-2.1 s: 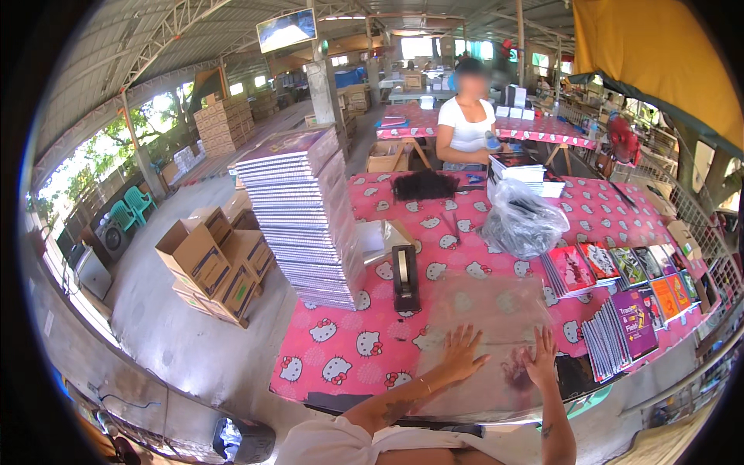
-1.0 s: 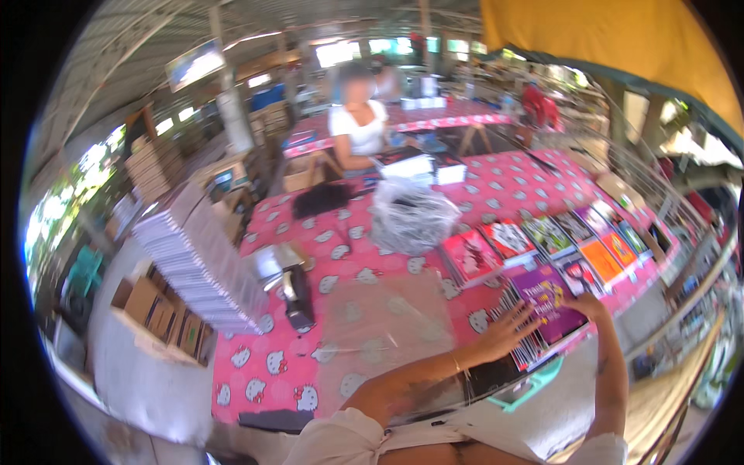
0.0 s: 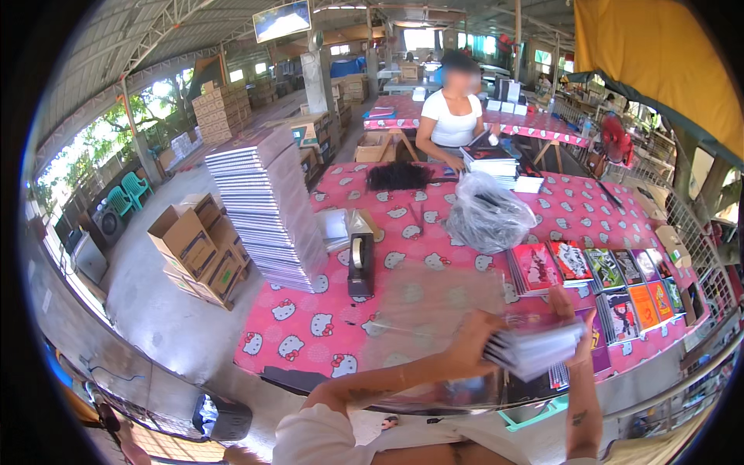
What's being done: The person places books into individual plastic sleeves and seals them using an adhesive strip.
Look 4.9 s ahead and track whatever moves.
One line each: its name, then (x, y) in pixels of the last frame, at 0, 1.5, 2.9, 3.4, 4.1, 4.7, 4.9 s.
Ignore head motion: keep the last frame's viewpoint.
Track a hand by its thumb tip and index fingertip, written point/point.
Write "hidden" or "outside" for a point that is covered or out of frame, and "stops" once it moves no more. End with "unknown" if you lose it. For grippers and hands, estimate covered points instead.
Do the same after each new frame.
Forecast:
stack of purple spiral notebooks: (535, 350) (452, 349) (447, 328) stops
clear plastic sleeve: (432, 325) (432, 325) (437, 342) (438, 338) (444, 339) (451, 330) (448, 328)
left hand: (498, 359)/(508, 323) (446, 373)/(453, 316) (419, 361)/(421, 364) (376, 369)/(378, 364) (395, 286)/(394, 288) (497, 368)/(481, 354) (489, 366)/(477, 352)
right hand: (595, 312)/(557, 294) (439, 367)/(463, 336) (477, 380)/(471, 378) (441, 399)/(443, 391) (411, 363)/(427, 342) stops

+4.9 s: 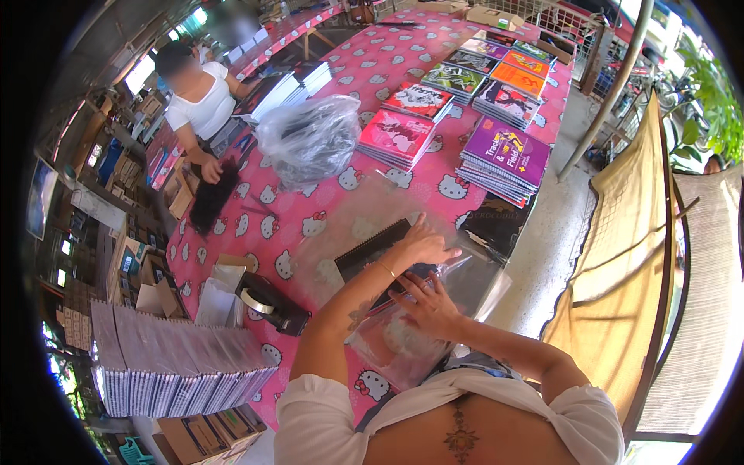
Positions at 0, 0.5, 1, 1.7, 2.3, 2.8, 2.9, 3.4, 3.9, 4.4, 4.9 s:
clear plastic sleeve: (391, 263) (391, 250) (387, 269) (389, 269) (377, 278) (384, 268) (385, 268) (388, 266) (380, 272) (372, 264) (378, 268)
left hand: (458, 250)/(432, 250) (351, 221)/(350, 215) (368, 250)/(368, 245) (388, 273)/(384, 264) (275, 326)/(275, 330) (298, 339)/(297, 342) (329, 311)/(329, 312) (387, 278)/(380, 287) (358, 308)/(344, 292) (307, 313)/(282, 306) (378, 286)/(343, 267)
right hand: (405, 320)/(395, 293) (412, 316)/(397, 291) (396, 318)/(380, 292) (405, 300)/(392, 267) (415, 293)/(398, 269) (417, 292)/(403, 267) (415, 294)/(402, 270) (406, 285)/(392, 266) (374, 208)/(382, 226) (415, 245)/(381, 188) (413, 253)/(385, 200)

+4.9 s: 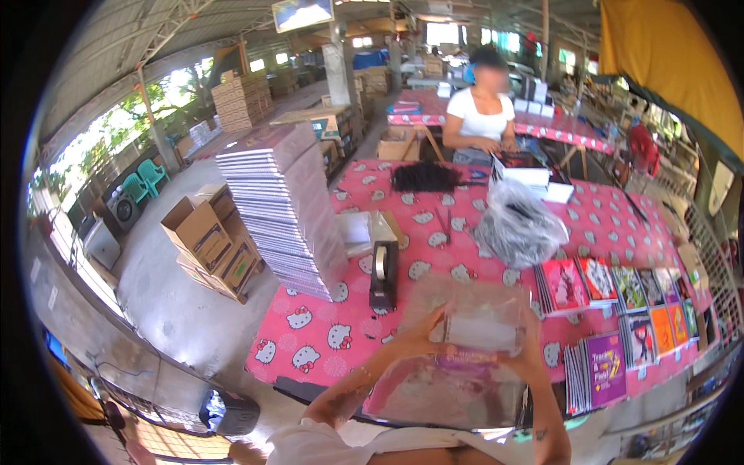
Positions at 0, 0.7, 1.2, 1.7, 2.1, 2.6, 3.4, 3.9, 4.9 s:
stack of purple spiral notebooks: (477, 343) (460, 346) (467, 349) (483, 356) (478, 355) (480, 347) (475, 346) stops
clear plastic sleeve: (477, 335) (457, 339) (466, 338) (497, 350) (492, 349) (494, 340) (488, 337) (479, 335) (475, 335)
left hand: (454, 345)/(452, 313) (371, 303)/(369, 299) (454, 316)/(464, 303) (474, 315)/(475, 309) (488, 301)/(483, 280) (474, 303)/(478, 290) (461, 323)/(470, 291) (370, 284)/(366, 283) (472, 320)/(472, 321)
right hand: (493, 355)/(519, 309) (460, 338)/(462, 320) (453, 340)/(456, 319) (470, 362)/(478, 328) (471, 349)/(472, 315) (488, 306)/(482, 297) (487, 327)/(497, 309) (489, 324)/(489, 314) (489, 327)/(490, 307)

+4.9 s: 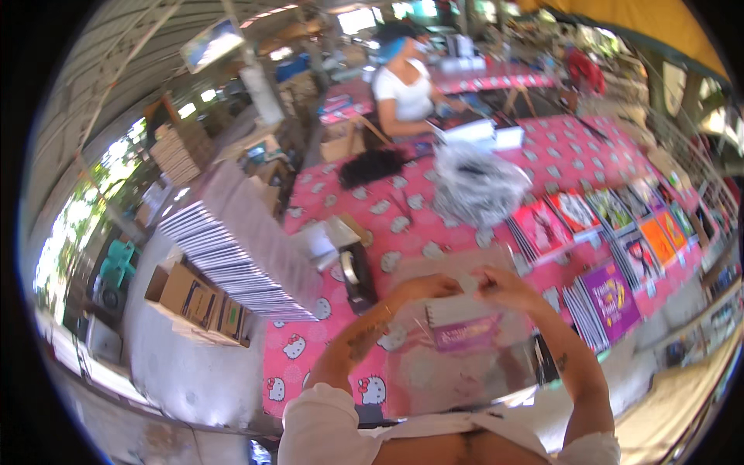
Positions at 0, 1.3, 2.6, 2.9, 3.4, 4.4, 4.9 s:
stack of purple spiral notebooks: (463, 322) (482, 327) (476, 323) (468, 326) (471, 325) (475, 325) (471, 330)
clear plastic sleeve: (463, 312) (483, 314) (472, 312) (467, 313) (473, 312) (474, 311) (469, 320)
left hand: (458, 295)/(460, 295) (380, 280)/(381, 276) (465, 292)/(471, 285) (471, 290)/(475, 282) (484, 297)/(488, 292) (463, 296)/(468, 272) (462, 328)/(465, 307)
right hand: (477, 297)/(471, 277) (534, 279)/(531, 261) (512, 331)/(523, 291) (501, 330)/(503, 300) (494, 340)/(480, 314) (485, 282)/(477, 258) (488, 319)/(483, 304)

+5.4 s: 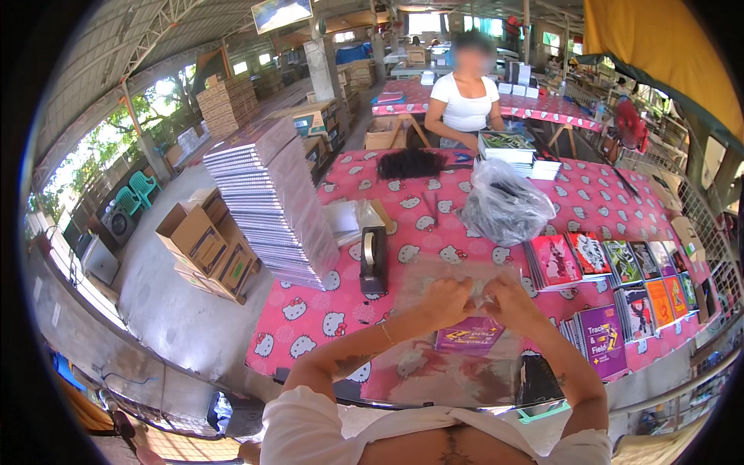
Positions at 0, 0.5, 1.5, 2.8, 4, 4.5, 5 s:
stack of purple spiral notebooks: (470, 328) (473, 323) (471, 324) (235, 108) (247, 124) stops
stack of purple spiral notebooks: (596, 342) (596, 342) (596, 342) (596, 342) (595, 336) (489, 348) (311, 337)
clear plastic sleeve: (472, 319) (474, 314) (474, 317) (243, 108) (251, 124) stops
left hand: (469, 303)/(466, 288) (480, 292)/(474, 294) (410, 266)/(409, 262) (232, 104)/(198, 131) (581, 346)/(573, 347) (456, 365)/(467, 337) (316, 359)/(301, 332)
right hand: (485, 308)/(489, 294) (490, 303)/(490, 288) (489, 300)/(491, 286) (624, 288)/(640, 273) (611, 334)/(604, 336) (541, 295)/(502, 296) (326, 352)/(337, 312)

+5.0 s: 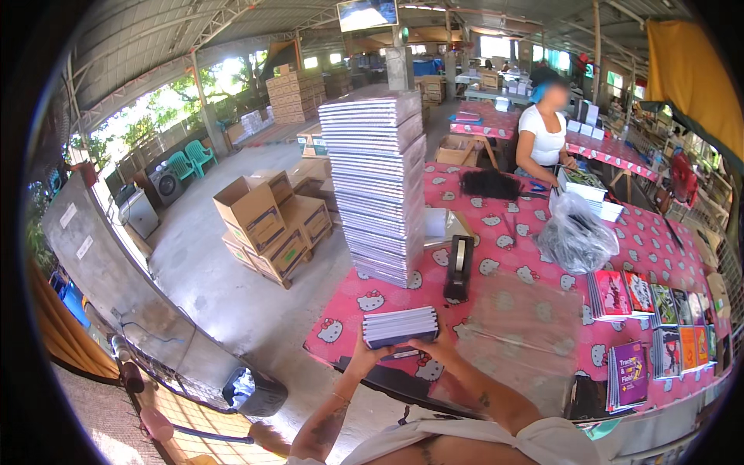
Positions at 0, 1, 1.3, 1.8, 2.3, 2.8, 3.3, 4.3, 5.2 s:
stack of purple spiral notebooks: (400, 328) (417, 322) (441, 322) (521, 342) stops
clear plastic sleeve: (515, 343) (515, 343) (515, 343) (515, 343) (524, 351) (523, 350) (522, 350) (524, 344) (534, 329)
left hand: (392, 352)/(380, 323) (417, 345)/(406, 298) (429, 340)/(412, 310) (513, 331)/(489, 335) (472, 382)/(466, 376) (459, 392)/(462, 391) (457, 392)/(454, 389) (479, 323)/(479, 324) (534, 295)/(534, 292)
right hand: (408, 345)/(424, 308) (411, 343)/(426, 310) (452, 342)/(473, 306) (546, 353)/(551, 347) (530, 408)/(536, 398) (525, 408)/(527, 404) (529, 409)/(533, 403) (563, 357)/(559, 360) (500, 371)/(512, 350)

